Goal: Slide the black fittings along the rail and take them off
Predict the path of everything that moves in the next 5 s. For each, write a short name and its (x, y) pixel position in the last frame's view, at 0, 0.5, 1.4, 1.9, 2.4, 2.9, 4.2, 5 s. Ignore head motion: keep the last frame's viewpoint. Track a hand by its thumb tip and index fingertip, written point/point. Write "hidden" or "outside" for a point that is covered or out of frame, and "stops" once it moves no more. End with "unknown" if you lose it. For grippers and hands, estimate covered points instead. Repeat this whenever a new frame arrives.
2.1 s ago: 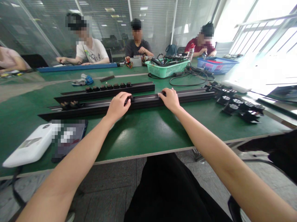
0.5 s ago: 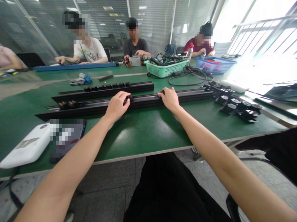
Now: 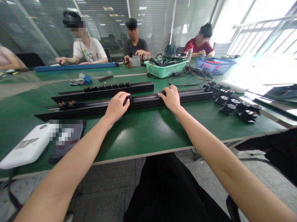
small black rail fitting: (164, 93) (165, 93) (167, 92) (168, 93) (168, 93) (169, 93) (171, 92) (173, 92)
right hand: (158, 93)/(161, 93) (158, 92)/(161, 93) (161, 92)/(164, 93) (162, 94)/(168, 91) (163, 92)/(166, 93) (165, 92)/(168, 94) (167, 92)/(170, 94) (169, 91)/(172, 93)

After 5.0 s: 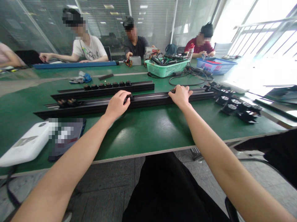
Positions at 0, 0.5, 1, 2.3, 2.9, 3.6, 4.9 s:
small black rail fitting: (174, 91) (174, 91) (176, 90) (179, 91) (180, 91) (181, 90) (183, 91)
right hand: (169, 91)/(173, 92) (170, 91)/(173, 93) (173, 91)/(175, 93) (177, 91)/(179, 92) (176, 92)/(180, 90) (178, 91)/(180, 91) (179, 93)/(185, 88)

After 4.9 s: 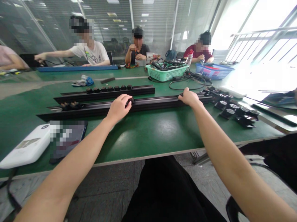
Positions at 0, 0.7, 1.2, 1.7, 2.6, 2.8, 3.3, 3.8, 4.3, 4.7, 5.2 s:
small black rail fitting: (183, 95) (184, 95) (186, 94) (186, 95) (189, 95) (190, 95) (191, 94) (193, 94) (194, 94) stops
right hand: (179, 97)/(184, 92) (180, 96)/(183, 94) (182, 96)/(184, 94) (182, 96)/(185, 94) (184, 96)/(189, 96) (185, 96)/(189, 96) (187, 96)/(191, 96) (189, 96)/(193, 96) (190, 95)/(194, 95) stops

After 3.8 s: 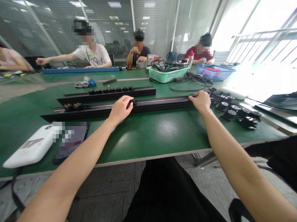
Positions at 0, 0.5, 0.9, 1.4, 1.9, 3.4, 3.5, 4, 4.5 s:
small black rail fitting: (194, 96) (195, 96) (196, 95) (197, 95) (197, 96) (201, 95) stops
right hand: (190, 97)/(194, 97) (191, 97)/(195, 97) (192, 97)/(196, 97) (193, 97)/(197, 96) (193, 97)/(198, 97) (195, 98)/(199, 97) (196, 97)/(200, 96) stops

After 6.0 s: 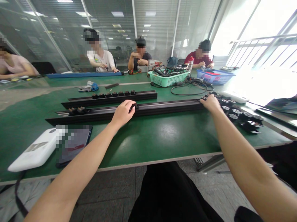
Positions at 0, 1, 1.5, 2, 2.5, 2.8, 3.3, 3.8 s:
small black rail fitting: (205, 98) (207, 99) (206, 98) (208, 99) (209, 98) (210, 98) stops
right hand: (200, 101)/(207, 98) (201, 100)/(205, 100) (202, 100)/(204, 99) (203, 100)/(206, 100) (204, 100)/(207, 99) stops

